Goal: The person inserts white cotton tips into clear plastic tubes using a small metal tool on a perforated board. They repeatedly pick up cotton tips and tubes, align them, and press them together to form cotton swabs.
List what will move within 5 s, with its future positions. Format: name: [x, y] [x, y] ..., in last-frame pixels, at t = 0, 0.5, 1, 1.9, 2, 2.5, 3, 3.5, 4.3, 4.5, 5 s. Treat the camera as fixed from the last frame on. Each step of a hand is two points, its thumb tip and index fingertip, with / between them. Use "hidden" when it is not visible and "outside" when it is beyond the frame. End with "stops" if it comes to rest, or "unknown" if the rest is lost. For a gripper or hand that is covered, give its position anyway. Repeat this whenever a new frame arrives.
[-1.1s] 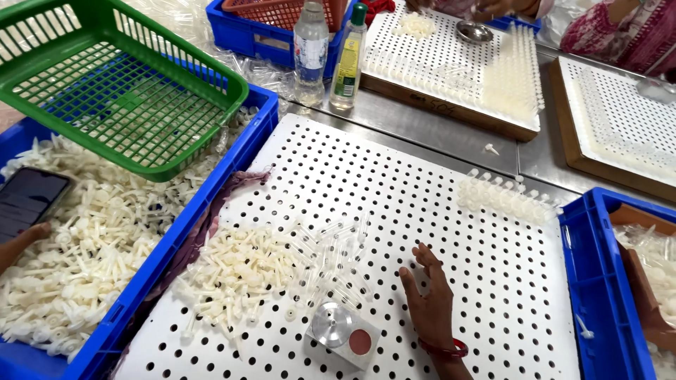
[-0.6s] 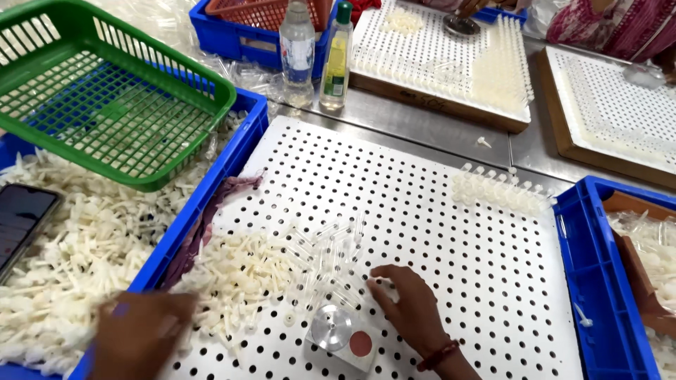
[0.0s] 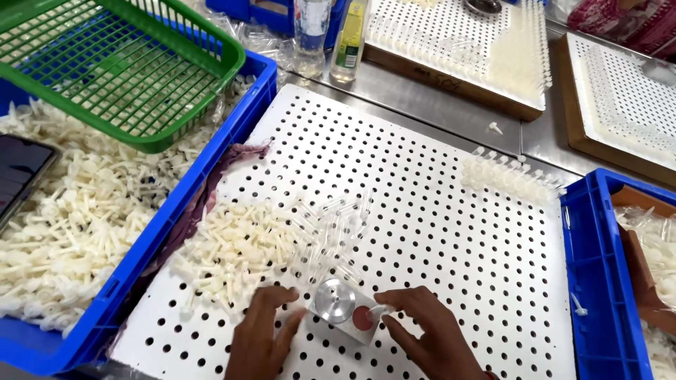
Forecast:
clear plastic tube: [381, 310] [382, 321] [375, 336] hidden hidden hidden hidden hidden hidden hidden hidden
clear plastic tube: hidden hidden hidden hidden hidden [397, 289] [388, 316] [379, 338] hidden hidden hidden
white cotton tip: hidden [329, 334] [355, 336] hidden hidden hidden hidden hidden hidden hidden hidden
white cotton tip: hidden hidden hidden hidden hidden hidden [342, 355] [355, 348] hidden hidden hidden
left hand: [301, 315]/[296, 298] [331, 343]/[333, 329] [351, 340]/[358, 328] [238, 326]/[235, 307] [241, 329]/[237, 310] [282, 376]/[288, 352] [340, 368]/[340, 353] [351, 362]/[358, 343] [247, 312]/[249, 292] [248, 310]/[249, 291] [291, 331]/[285, 317]
right hand: [387, 323]/[380, 296] [385, 335]/[382, 315] [382, 342]/[379, 329] [438, 191]/[442, 172] [395, 202]/[388, 189] [398, 297]/[391, 276] [388, 330]/[381, 308] [384, 338]/[375, 324] [418, 232]/[415, 215] [366, 271]/[362, 261] [386, 321]/[380, 298]

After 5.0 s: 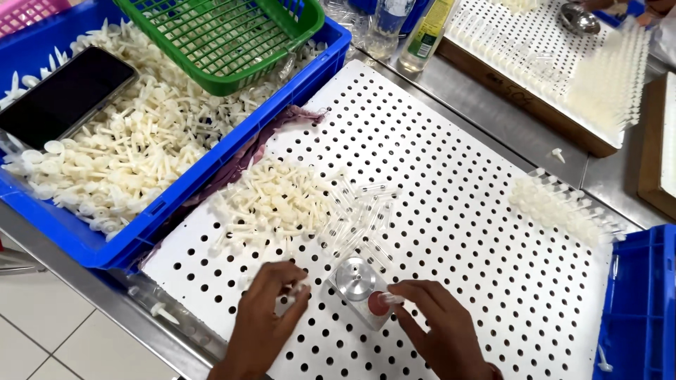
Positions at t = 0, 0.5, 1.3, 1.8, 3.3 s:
clear plastic tube: [393, 300] [386, 312] [583, 240] hidden hidden
white cotton tip: [295, 288] [335, 316] hidden hidden hidden
left hand: [303, 292]/[301, 277] [337, 326]/[341, 311] [251, 286]/[263, 262] [241, 288]/[258, 262] [277, 276]/[273, 247]
right hand: [396, 312]/[396, 288] [394, 322]/[390, 304] [568, 243]/[573, 239] [391, 255]/[392, 247] [571, 244]/[571, 244]

